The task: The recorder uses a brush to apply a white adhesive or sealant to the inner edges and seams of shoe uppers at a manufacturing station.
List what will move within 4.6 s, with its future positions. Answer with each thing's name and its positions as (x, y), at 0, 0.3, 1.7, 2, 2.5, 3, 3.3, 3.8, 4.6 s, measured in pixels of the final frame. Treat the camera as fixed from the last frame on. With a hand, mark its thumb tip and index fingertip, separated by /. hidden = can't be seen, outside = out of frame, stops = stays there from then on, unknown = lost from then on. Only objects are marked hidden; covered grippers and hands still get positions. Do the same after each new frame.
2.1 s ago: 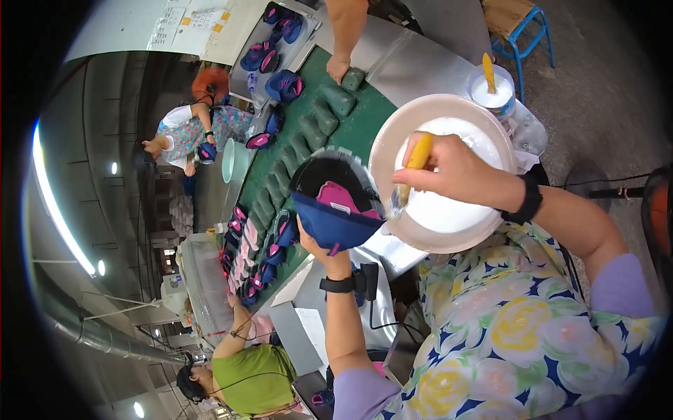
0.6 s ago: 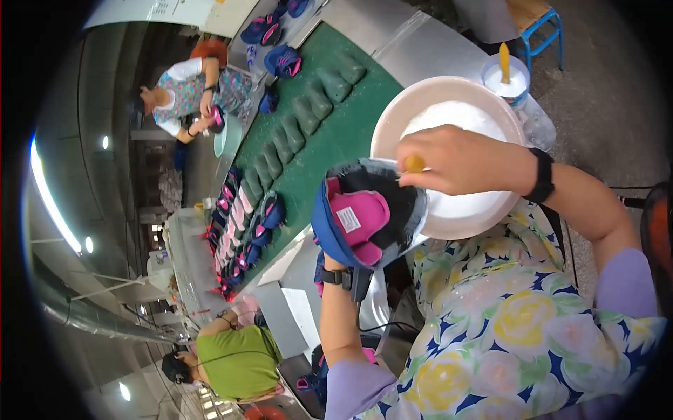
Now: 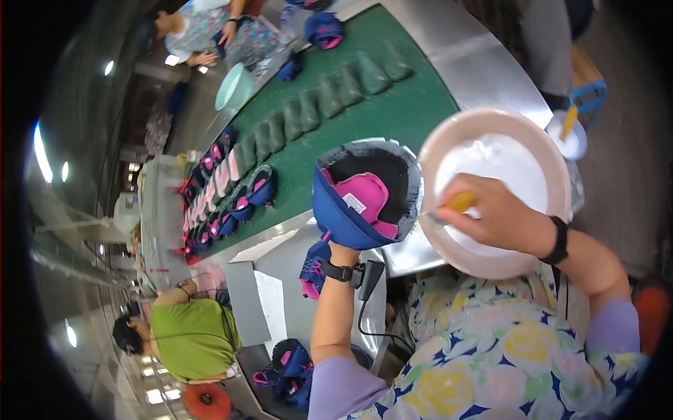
yellow-handled glue brush: (452, 207) (507, 175) (497, 163) (488, 148) (488, 183) (489, 239) (472, 220) (485, 182) (464, 228)
navy and pink shoe upper: (366, 194) (319, 185) (281, 178) stops
navy and pink shoe upper: (317, 269) (317, 269) (349, 229) (398, 205) (402, 183) (400, 257) (405, 252) (412, 242) (386, 203)
left hand: (348, 209)/(341, 194) (310, 195)/(307, 188) (322, 248)/(314, 223) (377, 224)/(372, 190) (370, 193)/(357, 172) (363, 218)/(361, 200) (367, 213)/(358, 191) (371, 215)/(353, 186) (383, 201)/(348, 170)
right hand: (446, 215)/(451, 203) (509, 170)/(512, 166) (493, 180)/(493, 164) (480, 163)/(493, 148) (481, 182)/(488, 173) (483, 251)/(489, 237) (468, 230)/(472, 217) (477, 208)/(483, 190) (464, 238)/(470, 219)

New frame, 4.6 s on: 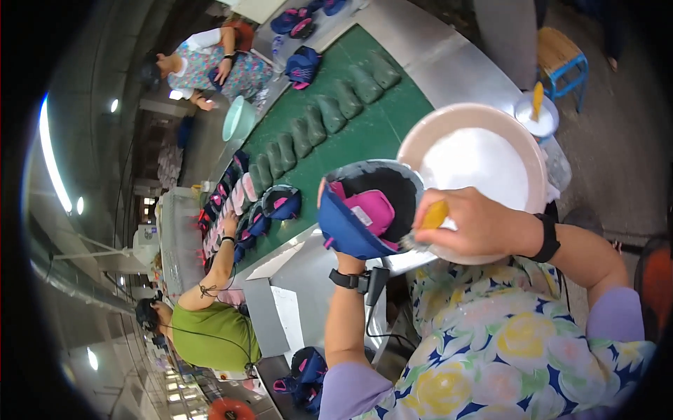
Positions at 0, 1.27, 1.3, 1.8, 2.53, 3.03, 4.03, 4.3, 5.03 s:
yellow-handled glue brush: (427, 223) (477, 203) (469, 208) (487, 207) (428, 212) (444, 153) (445, 179) (451, 185) (443, 184)
navy and pink shoe upper: (368, 210) (287, 204) stops
navy and pink shoe upper: hidden (312, 353) (310, 358) (306, 350) (345, 264) (340, 235) (361, 199) (373, 233) (403, 245)
left hand: (368, 209)/(332, 185) (316, 368)/(310, 376) (322, 360)/(315, 367) (296, 341)/(285, 331) (344, 280)/(347, 258) (320, 236)/(313, 217) (350, 203)/(327, 180) (378, 231)/(379, 206) (388, 234)/(392, 211)
right hand: (428, 231)/(431, 214) (477, 204)/(476, 194) (470, 210)/(470, 200) (479, 215)/(482, 204) (425, 227)/(428, 210) (439, 169)/(445, 154) (433, 183)/(442, 176) (441, 204)/(445, 187) (438, 203)/(441, 188)

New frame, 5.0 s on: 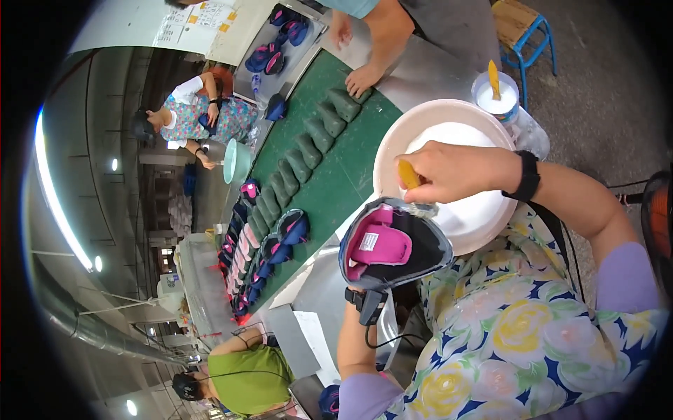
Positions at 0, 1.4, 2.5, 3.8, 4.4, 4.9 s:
yellow-handled glue brush: (411, 181) (427, 175) (464, 170) (428, 171) (425, 203) (408, 137)
navy and pink shoe upper: (391, 244) (345, 216) (292, 226) stops
navy and pink shoe upper: hidden hidden (357, 402) (378, 268) (269, 229) (370, 231)
left hand: (379, 236)/(380, 215) (343, 231)/(329, 223) (369, 390)/(352, 397) (361, 283)/(356, 265) (263, 239)/(261, 226) (359, 231)/(355, 214)
right hand: (410, 199)/(411, 184) (426, 180)/(430, 170) (460, 166)/(456, 161) (425, 180)/(429, 170) (430, 211)/(427, 200) (404, 154)/(406, 139)

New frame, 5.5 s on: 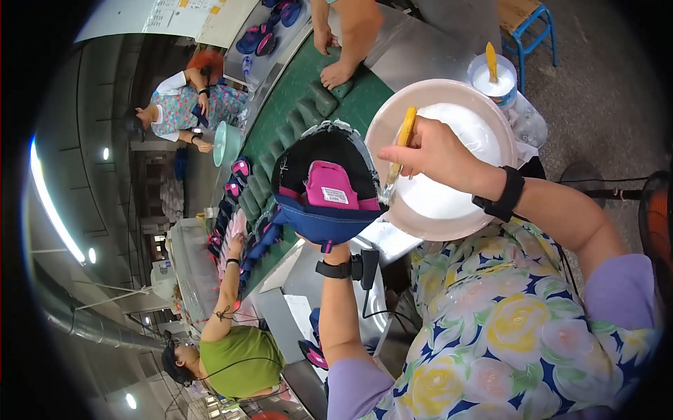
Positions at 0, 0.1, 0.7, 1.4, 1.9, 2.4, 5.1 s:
yellow-handled glue brush: (399, 152) (399, 157) (409, 162) (394, 182) (390, 183) (434, 135) (428, 175)
navy and pink shoe upper: (327, 186) (328, 187) (352, 213) (377, 226) (383, 231) (311, 183) (285, 212)
left hand: (337, 181)/(332, 167) (330, 181)/(325, 167) (332, 202)/(349, 192) (385, 221)/(390, 205) (371, 239)/(369, 223) (314, 201)/(311, 193) (355, 303)/(339, 295)
right hand: (385, 156)/(398, 153) (385, 157)/(398, 151) (403, 180)/(403, 161) (391, 199)/(393, 183) (394, 198)/(397, 180) (432, 136)/(430, 129) (425, 166)/(425, 160)

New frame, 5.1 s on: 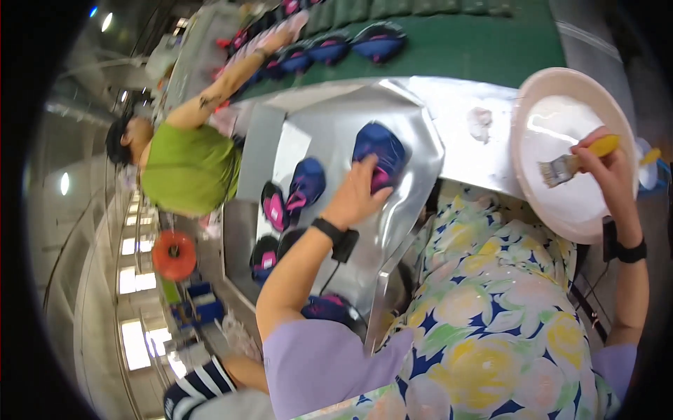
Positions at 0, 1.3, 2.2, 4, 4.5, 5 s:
yellow-handled glue brush: (578, 160) (612, 121) (580, 181) (623, 187) (621, 158) (611, 159)
navy and pink shoe upper: (379, 155) hidden (548, 189) (434, 33) (403, 30) (403, 30)
right hand: (585, 153)/(587, 149) (609, 111)/(609, 118) (575, 172)/(586, 164) (620, 184)/(625, 179) (629, 152)/(630, 147) (623, 152)/(623, 148)

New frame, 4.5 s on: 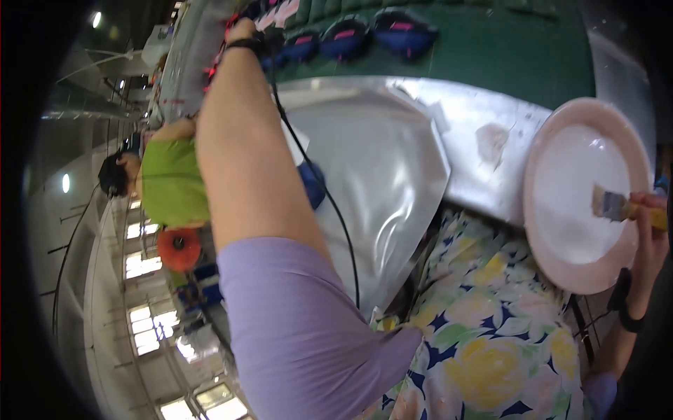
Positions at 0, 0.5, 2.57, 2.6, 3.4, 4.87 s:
yellow-handled glue brush: (629, 209) (618, 217) (563, 221) (575, 224) (608, 217) (620, 218)
navy and pink shoe upper: (311, 184) (311, 184) (527, 201) (519, 192) (500, 188) (436, 72)
left hand: (256, 30)/(250, 32) (252, 176)/(255, 159) (536, 186)/(554, 167) (532, 176)/(547, 161) (504, 152)/(523, 135) (409, 84)/(403, 63)
right hand: (639, 206)/(640, 198) (633, 214)/(634, 206) (572, 224)/(573, 212) (579, 227)/(584, 216) (601, 221)/(607, 208) (609, 217)/(619, 213)

